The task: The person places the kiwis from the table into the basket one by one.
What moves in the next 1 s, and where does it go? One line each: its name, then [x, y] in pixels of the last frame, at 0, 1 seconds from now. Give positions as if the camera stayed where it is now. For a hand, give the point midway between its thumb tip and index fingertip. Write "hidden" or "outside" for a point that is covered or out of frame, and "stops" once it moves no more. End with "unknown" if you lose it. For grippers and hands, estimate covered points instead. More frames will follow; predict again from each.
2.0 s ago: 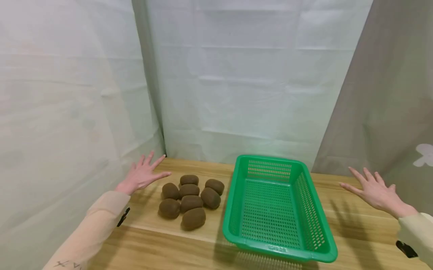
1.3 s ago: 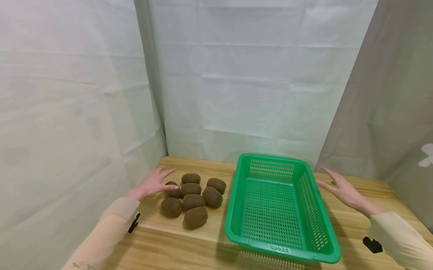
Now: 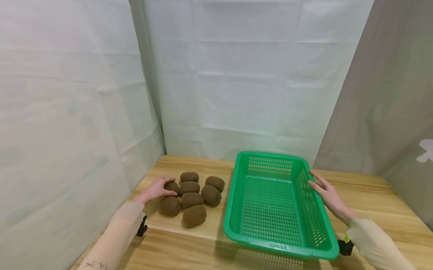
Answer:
brown kiwi: [171, 188] [179, 169]
left hand: [168, 187] [176, 167]

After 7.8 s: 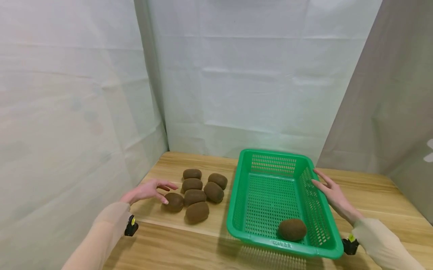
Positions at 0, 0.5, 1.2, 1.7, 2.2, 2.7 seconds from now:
brown kiwi: [173, 202] [172, 202] [169, 194] [179, 185] [196, 175] [225, 168]
left hand: [165, 196] [164, 199] [159, 192] [170, 182] [187, 173] [217, 166]

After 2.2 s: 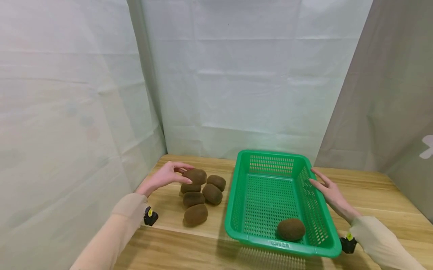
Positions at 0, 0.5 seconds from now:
brown kiwi: [194, 177] [222, 170]
left hand: [185, 175] [214, 168]

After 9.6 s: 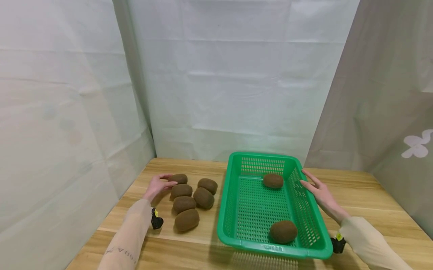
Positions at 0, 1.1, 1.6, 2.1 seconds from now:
brown kiwi: [177, 179] [183, 173] [199, 169] [222, 166]
left hand: [167, 180] [171, 172] [188, 167] [211, 165]

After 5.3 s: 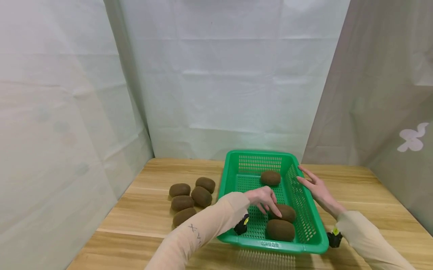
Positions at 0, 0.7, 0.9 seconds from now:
left hand: [272, 210] [276, 191] [273, 181]

